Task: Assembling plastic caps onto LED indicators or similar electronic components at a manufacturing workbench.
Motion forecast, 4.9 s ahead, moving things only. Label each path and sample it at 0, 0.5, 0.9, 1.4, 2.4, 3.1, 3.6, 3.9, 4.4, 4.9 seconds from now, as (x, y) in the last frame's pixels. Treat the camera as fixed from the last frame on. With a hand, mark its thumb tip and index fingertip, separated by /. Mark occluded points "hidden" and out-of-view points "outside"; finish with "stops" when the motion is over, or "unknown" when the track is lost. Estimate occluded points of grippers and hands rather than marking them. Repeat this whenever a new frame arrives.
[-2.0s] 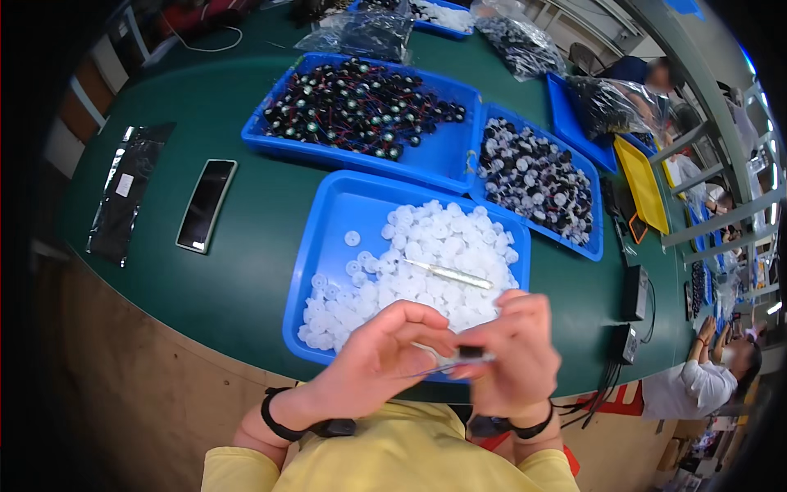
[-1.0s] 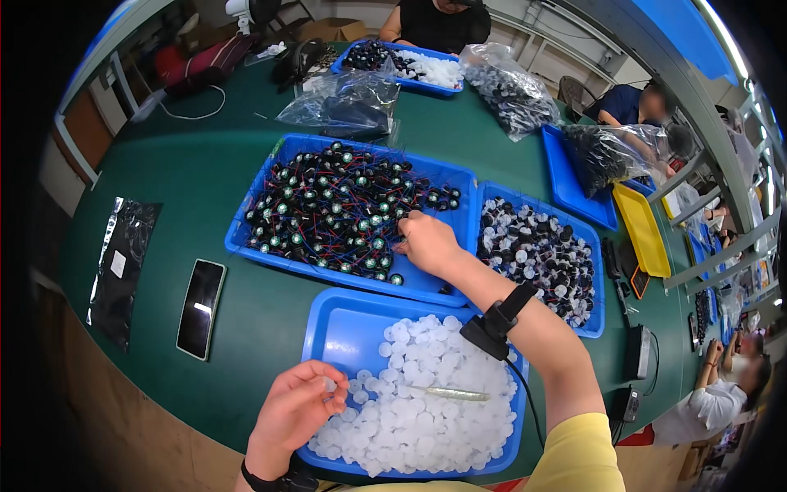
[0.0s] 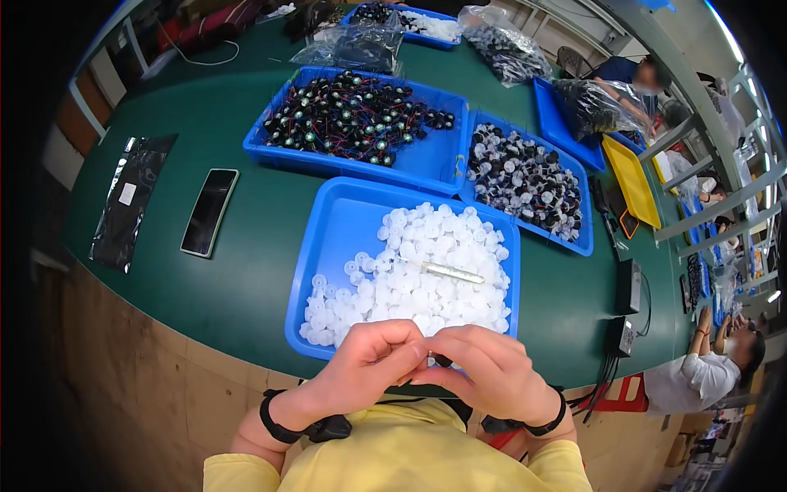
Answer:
metal tweezers: (448, 272) (448, 272) (448, 272) (448, 272) (448, 272) (448, 272) (448, 272) (441, 269) (460, 277) (412, 371)
white plastic cap: hidden hidden hidden (389, 342) (388, 339) (387, 341) (354, 317) (331, 305) (341, 319) (343, 345)
black wired LED: (441, 358) (426, 387) (457, 388) (499, 387) (477, 373) (473, 371) (507, 349) (500, 328) (487, 297) hidden
left hand: (421, 348)/(424, 366) (404, 389)/(408, 388) (400, 386)/(408, 387) (391, 351)/(410, 319) (364, 353)/(401, 328) (379, 352)/(400, 329) (340, 327)/(360, 304) (311, 311)/(330, 289) (330, 325)/(360, 310) (323, 355)/(371, 340)
right hand: (421, 375)/(431, 339) (442, 390)/(429, 369) (426, 391)/(427, 383) (457, 380)/(463, 375) (429, 369)/(435, 367) (424, 363)/(428, 359) (460, 346)/(466, 336) (458, 278)/(459, 270) (454, 315)/(467, 297) (430, 384)/(435, 366)

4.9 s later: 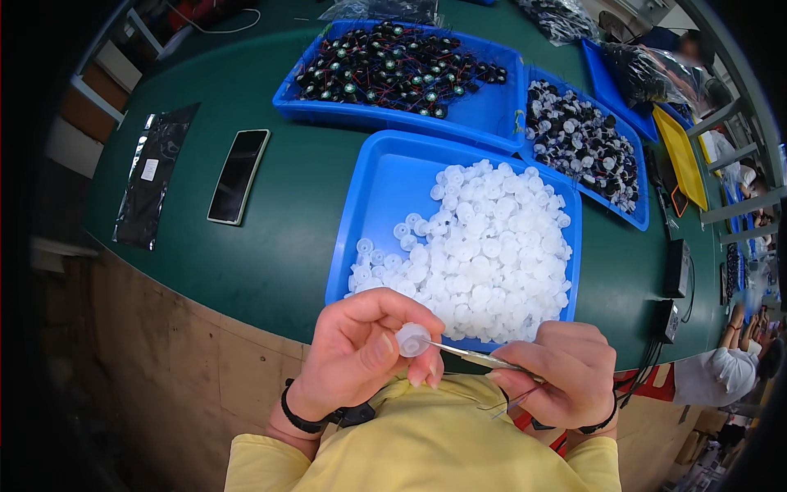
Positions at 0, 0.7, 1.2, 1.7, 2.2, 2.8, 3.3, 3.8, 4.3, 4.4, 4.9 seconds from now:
metal tweezers: (482, 359) (474, 384) (468, 348) (525, 229) (518, 232) stops
white plastic cap: (413, 339) (441, 376) (429, 342) (403, 286) (405, 310) (406, 339) (423, 299) (455, 321) (446, 332) (448, 334) (451, 337)
left hand: (379, 345)/(435, 320) (437, 394)/(458, 357) (418, 346)/(435, 332) (405, 292)/(420, 276) (468, 328)/(461, 357) (448, 339)/(458, 335) (421, 305)/(446, 273) (452, 327)/(465, 298) (425, 327)/(468, 314) (429, 329)/(469, 317) (444, 339)/(465, 313)
right hand: (496, 371)/(505, 352) (511, 388)/(512, 381) (497, 363)/(500, 345) (532, 233)/(546, 219) (480, 350)/(488, 324) (489, 349)/(487, 333) (512, 336)/(518, 336) (511, 356)/(517, 350) (503, 357)/(510, 354) (503, 357)/(510, 354) (495, 356)/(501, 349)

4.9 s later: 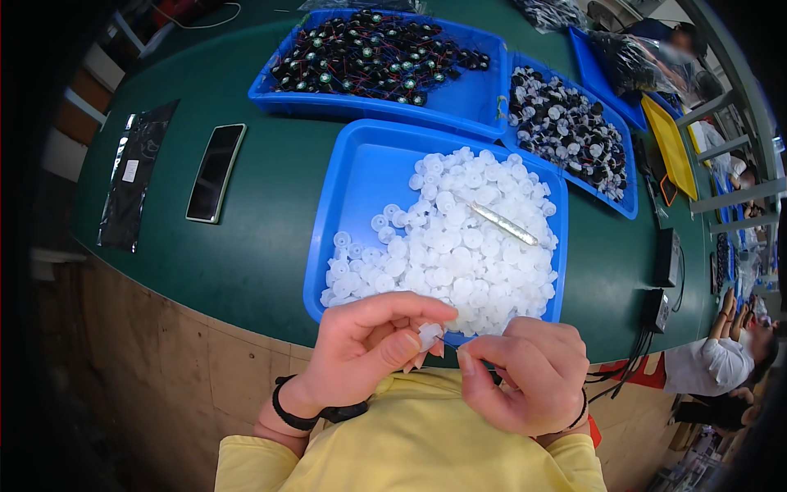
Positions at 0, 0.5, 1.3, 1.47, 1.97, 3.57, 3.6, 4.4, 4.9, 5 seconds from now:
black wired LED: hidden (489, 374) hidden hidden hidden (475, 353) (475, 353) (470, 342) (465, 345) (462, 336)
left hand: (422, 337)/(444, 308) (409, 322)/(439, 315) (409, 315)/(441, 324) (408, 316)/(439, 325) (409, 316)/(441, 326) (409, 328)/(432, 311) (408, 329)/(431, 311) (414, 329)/(427, 309) (427, 353)/(439, 307) (431, 350)/(435, 300)
right hand: (477, 354)/(482, 348) (467, 347)/(473, 339) (480, 360)/(471, 341) (485, 360)/(473, 337) (482, 354)/(474, 331) (452, 331)/(456, 320) (450, 331)/(454, 320) (453, 336)/(463, 319) (452, 335)/(454, 321) (447, 347)/(452, 320)

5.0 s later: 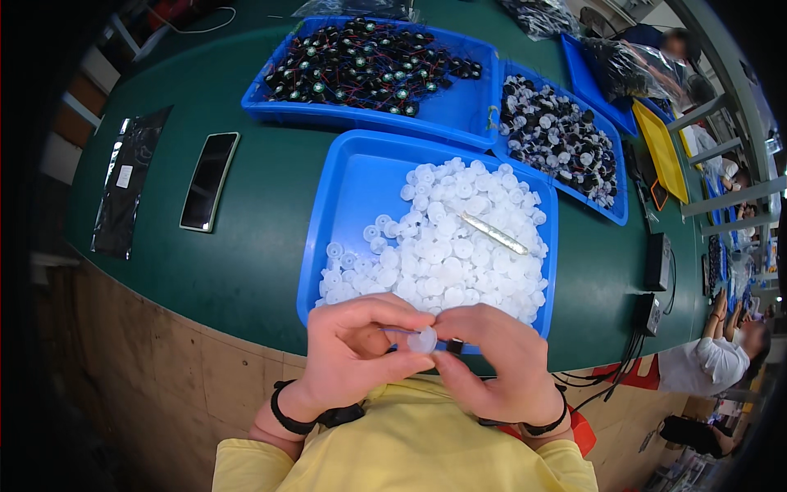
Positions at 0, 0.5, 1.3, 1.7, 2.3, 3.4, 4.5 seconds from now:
white plastic cap: (422, 339) (445, 329) (454, 356) (464, 356) (469, 362) (466, 365) (478, 375)
black wired LED: (454, 346) (430, 308) (442, 348) (453, 348) (456, 356) (456, 356) (472, 364)
left hand: (425, 359)/(427, 311) (437, 333)/(445, 309) (440, 362)/(452, 330) (451, 365)/(459, 323) (454, 372)/(468, 332) (450, 375)/(466, 333) (454, 380)/(451, 322)
right hand: (440, 356)/(444, 330) (461, 318)/(470, 316) (474, 354)/(471, 349) (475, 346)/(484, 344) (484, 359)/(487, 355) (486, 357)/(484, 353) (467, 393)/(460, 346)

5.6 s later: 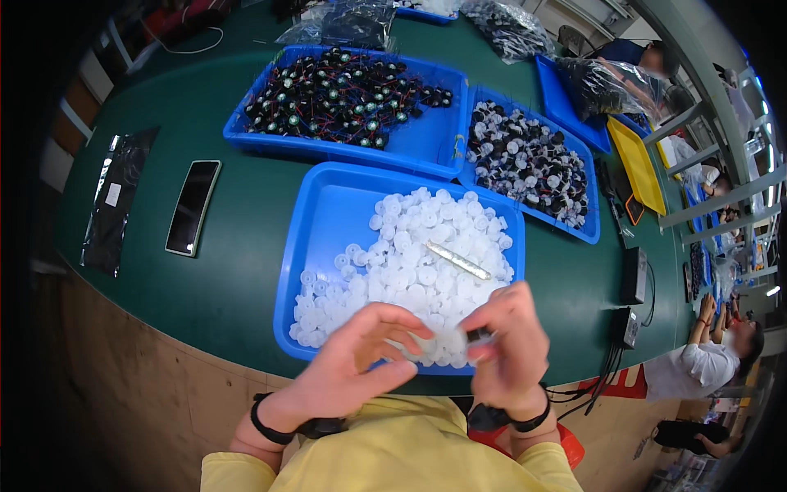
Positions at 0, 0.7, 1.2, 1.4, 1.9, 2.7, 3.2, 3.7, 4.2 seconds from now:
white plastic cap: hidden hidden (339, 254) (334, 245) hidden hidden (387, 331) (383, 367) (383, 354)
black wired LED: hidden hidden hidden hidden (463, 304) (447, 369) hidden hidden hidden
left hand: (412, 362)/(416, 321) (353, 276)/(346, 261) (354, 267)/(344, 254) (344, 248)/(347, 242) (384, 328)/(419, 350) (420, 362)/(424, 364) (379, 327)/(414, 311) (350, 365)/(394, 351) (359, 355)/(389, 323)
right hand: (464, 338)/(466, 324) (521, 163)/(526, 135) (410, 130)/(422, 122) (419, 123)/(431, 110) (416, 351)/(452, 280) (435, 373)/(444, 358) (448, 361)/(451, 348) (452, 394)/(455, 391) (438, 384)/(443, 380)

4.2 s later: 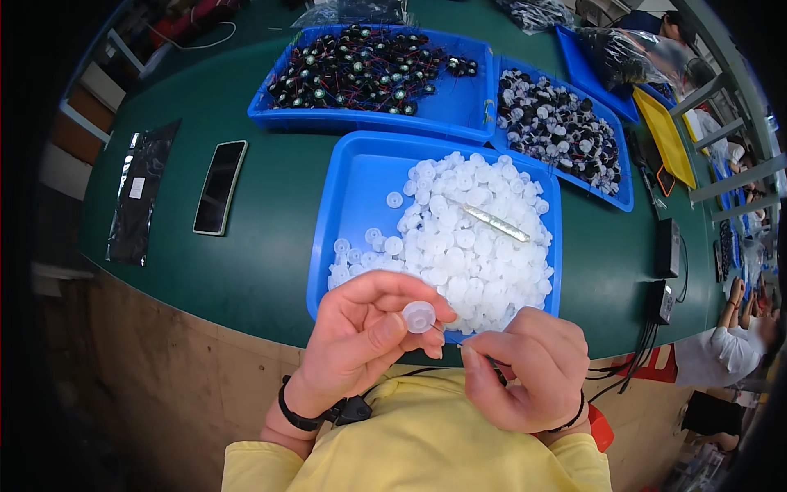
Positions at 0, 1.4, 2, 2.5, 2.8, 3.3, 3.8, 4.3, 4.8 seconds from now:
white plastic cap: (418, 316) (422, 325) (420, 325) (428, 331) (422, 325) (422, 318) (425, 315) (422, 311) (430, 316)
black wired LED: hidden (477, 372) (476, 368) hidden hidden hidden (461, 344) (467, 329) (462, 327)
left hand: (392, 317)/(424, 283) (408, 323)/(430, 306) (406, 322)/(427, 312) (419, 336)/(432, 311) (410, 328)/(428, 306) (407, 320)/(426, 300) (416, 317)/(424, 298) (406, 311)/(419, 295) (417, 326)/(424, 300)
right hand: (477, 348)/(483, 343) (460, 341)/(468, 343) (464, 339)/(464, 341) (456, 339)/(460, 336) (456, 334)/(453, 322) (462, 333)/(454, 314) (455, 332)/(450, 306) (456, 325)/(456, 303) (450, 323)/(449, 304)

